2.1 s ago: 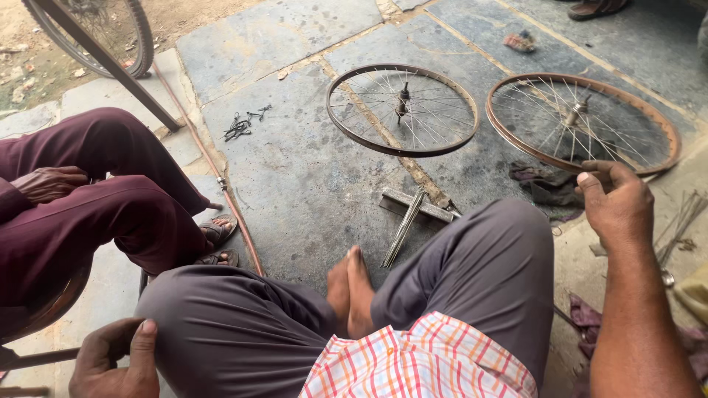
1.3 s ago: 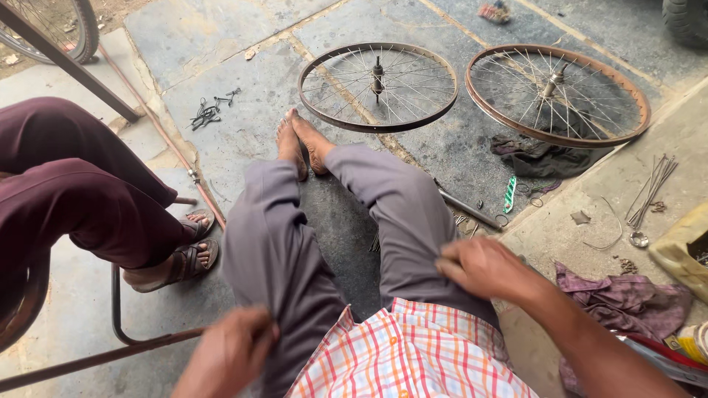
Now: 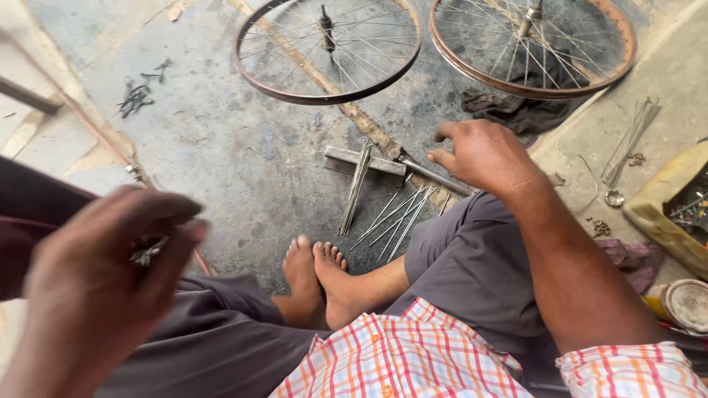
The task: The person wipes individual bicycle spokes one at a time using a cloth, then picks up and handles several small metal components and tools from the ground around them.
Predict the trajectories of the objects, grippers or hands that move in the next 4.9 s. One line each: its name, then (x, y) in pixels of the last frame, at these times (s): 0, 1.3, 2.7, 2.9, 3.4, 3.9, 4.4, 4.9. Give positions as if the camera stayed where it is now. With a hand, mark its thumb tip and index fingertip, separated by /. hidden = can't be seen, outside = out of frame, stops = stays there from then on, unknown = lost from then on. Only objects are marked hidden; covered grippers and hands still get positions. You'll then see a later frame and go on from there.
bundle of shiny spokes: (398, 219) (398, 219) (402, 214) (402, 214) (405, 226) (392, 218) (434, 160) (463, 132)
purple cloth rag: (631, 263) (631, 263) (631, 263) (631, 263) (631, 263) (590, 294) (700, 275) outside
small piece of sandpaper: (556, 179) (564, 184) (462, 133) (537, 136) (622, 244) (579, 227) stops
left hand: (196, 230)/(190, 218) (351, 227)/(356, 207) (380, 248)/(375, 240) (378, 238)/(376, 235) (373, 237)/(367, 237) (374, 242)/(369, 236) (415, 184)/(421, 192) (423, 183)/(435, 189)
right hand: (430, 156)/(442, 135) (567, 187)/(578, 186) (437, 145)/(456, 142) (511, 148)/(522, 156) (608, 253)/(620, 253) (610, 263)/(624, 277) outside outside

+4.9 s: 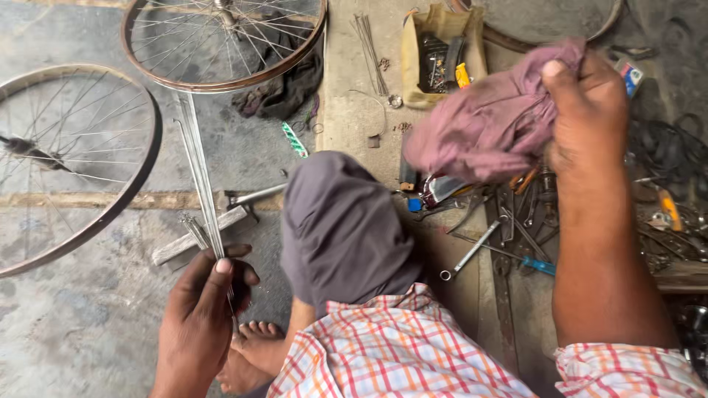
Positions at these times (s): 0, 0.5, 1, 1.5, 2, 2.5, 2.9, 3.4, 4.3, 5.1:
bundle of shiny spokes: (207, 205) (330, 179) (332, 207) (303, 208) (283, 268) (233, 246) (264, 240) (232, 242) (320, 165) (330, 201)
purple cloth rag: (492, 119) (312, 354) (304, 330) (300, 338) (242, 359) (264, 338) (194, 384) (266, 348) (210, 373) (269, 296)
left hand: (226, 261)/(246, 250) (322, 257)/(337, 254) (315, 269)/(321, 268) (307, 263)/(308, 270) (225, 231)/(232, 231) (171, 233)/(176, 226) (238, 232)/(240, 225) (161, 228)/(162, 225) (306, 261)/(300, 263) (307, 270)/(321, 284)
right hand: (556, 64)/(555, 69) (310, 229)/(314, 219) (320, 234)/(323, 235) (295, 234)/(309, 235) (275, 289)/(291, 265) (333, 302)/(353, 305) (266, 249)/(269, 255) (341, 279)/(359, 286) (303, 222)/(292, 215) (316, 227)/(326, 234)

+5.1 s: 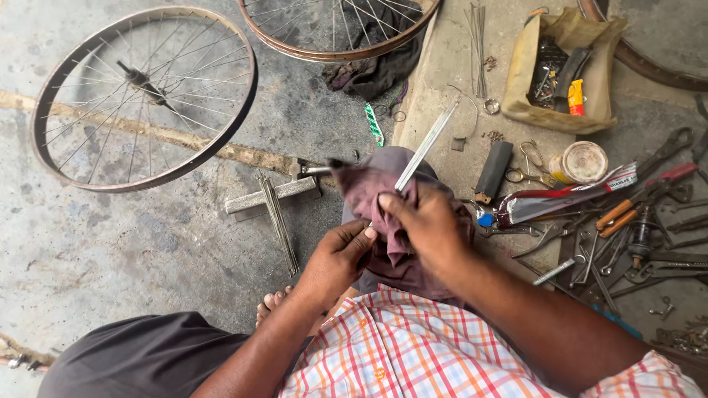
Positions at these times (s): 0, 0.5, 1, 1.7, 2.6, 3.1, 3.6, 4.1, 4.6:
bundle of shiny spokes: (409, 171) (400, 192) (407, 190) (352, 133) (582, 154) (576, 159) (624, 163) (618, 188) (675, 186)
purple cloth rag: (387, 216) (430, 203) (447, 201) (452, 204) (439, 197) (337, 184) (276, 183) (202, 182) (219, 182)
small yellow tin with white lid: (581, 164) (581, 164) (581, 164) (581, 164) (581, 164) (578, 147) (616, 147) (609, 134) (609, 134)
red and clear spoke packet: (566, 199) (566, 199) (566, 199) (566, 199) (566, 199) (566, 199) (566, 199) (545, 180) (605, 143)
left hand: (374, 229)/(383, 246) (372, 232)/(375, 248) (382, 221)/(380, 218) (347, 196)/(357, 205) (434, 238)/(433, 175) (318, 201)/(311, 182) (258, 242)/(281, 253) (257, 236)/(283, 249) (260, 238)/(286, 250)
right hand: (391, 192)/(397, 201) (456, 125)/(459, 128) (468, 127)/(472, 118) (491, 121)/(490, 123) (569, 159)/(582, 155) (543, 164)/(592, 157) (589, 154)/(634, 161) (583, 176)/(590, 174) (636, 178)/(641, 173)

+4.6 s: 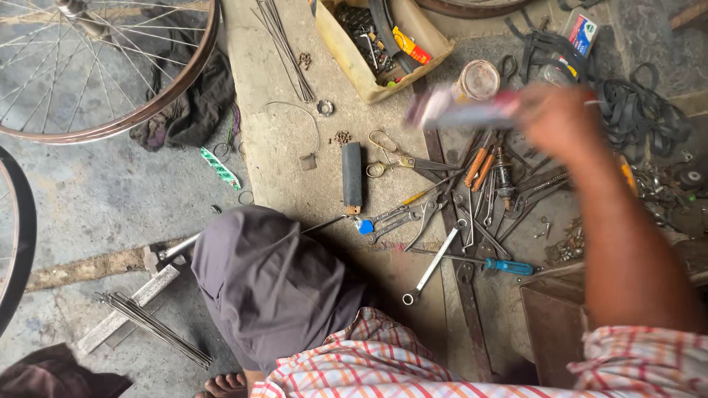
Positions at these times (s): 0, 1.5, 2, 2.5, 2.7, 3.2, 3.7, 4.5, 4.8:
bundle of shiny spokes: (559, 108) (414, 41) (388, 163) (405, 166) (393, 167) (452, 179) (411, 145) (401, 146) (403, 140)
purple cloth rag: (61, 376) outside (119, 381) (119, 369) (118, 364) (118, 347) (110, 361) (123, 364) (133, 367)
red and clear spoke packet: (470, 111) (497, 44) stops
grey sharpening stone: (352, 177) (352, 177) (366, 156) (460, 107) stops
thin yellow-handled tool: (420, 195) (420, 195) (427, 182) (434, 169) (437, 162) (446, 174) stops
brass-handled scissors: (392, 157) (376, 45) (382, 54) stops
left hand: (163, 390)/(201, 385) outside/(210, 396) outside/(218, 386) (202, 329)/(229, 315) unknown
right hand: (520, 114)/(523, 104) (393, 48)/(406, 35) (374, 169)/(396, 155) (398, 178)/(391, 168) (394, 176)/(384, 165) (449, 177)/(448, 175) (413, 146)/(412, 138) (384, 150)/(384, 143) (323, 167)/(322, 156)

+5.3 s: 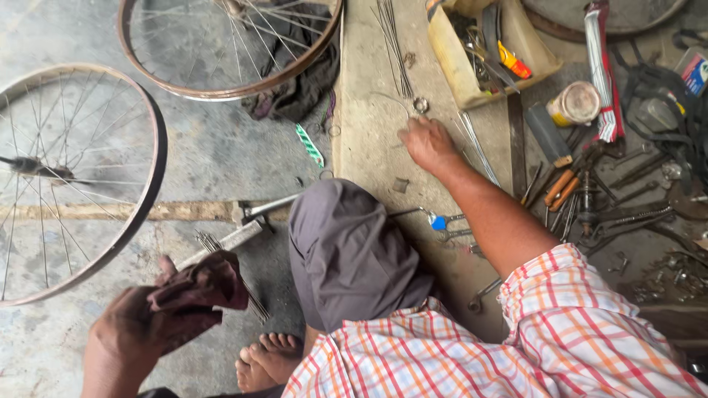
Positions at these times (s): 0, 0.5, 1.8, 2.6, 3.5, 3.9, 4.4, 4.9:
purple cloth rag: (197, 296) (197, 295) (187, 287) (196, 286) (480, 195) (561, 269) stops
bent metal rod: (406, 211) (406, 211) (392, 206) (519, 26) (484, 16) stops
thin curved wire: (400, 103) (397, 96) (394, 15) stops
left hand: (159, 308)/(155, 293) (169, 306)/(161, 292) (160, 293)/(160, 287) (264, 294)/(262, 286) (327, 243)/(316, 205) (116, 234)/(128, 228) (91, 306)/(101, 301) (77, 336)/(89, 327)
right hand: (412, 136)/(406, 135) (410, 141)/(404, 138) (400, 206)/(402, 204) (534, 37)/(535, 33) (490, 195)/(466, 180) (514, 193)/(524, 163) (393, 173)/(398, 145) (402, 167)/(406, 145)

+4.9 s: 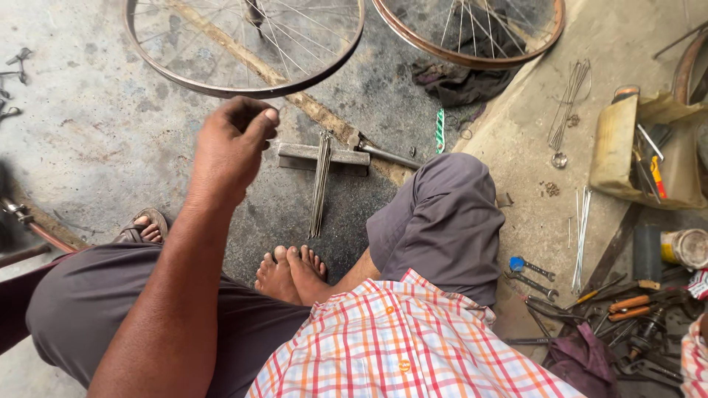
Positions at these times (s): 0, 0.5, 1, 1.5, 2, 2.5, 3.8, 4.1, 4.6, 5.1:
small piece of sandpaper: (504, 200) (504, 200) (504, 200) (514, 201) (488, 133) (364, 164) (411, 126) (428, 107) (372, 180) (427, 104)
single dull spoke: hidden hidden hidden (309, 183) (348, 141) (361, 181) (383, 180) (394, 165) (388, 167) (397, 166)
left hand: (273, 113)/(274, 115) (322, 159)/(314, 158) (317, 180)/(311, 177) (308, 178)/(305, 178) (350, 158)/(350, 154) (358, 189)/(359, 193) (373, 192)/(374, 197) (374, 194)/(369, 197) (371, 194)/(366, 198) (380, 198)/(374, 209)
right hand: (536, 192)/(547, 180) (536, 173)/(544, 162) (635, 166)/(642, 161) (500, 206)/(508, 206) (480, 141)/(490, 127) (378, 167)/(370, 157) (417, 133)/(413, 152) (424, 127)/(420, 145) (387, 168)/(389, 184) (424, 116)/(420, 133)

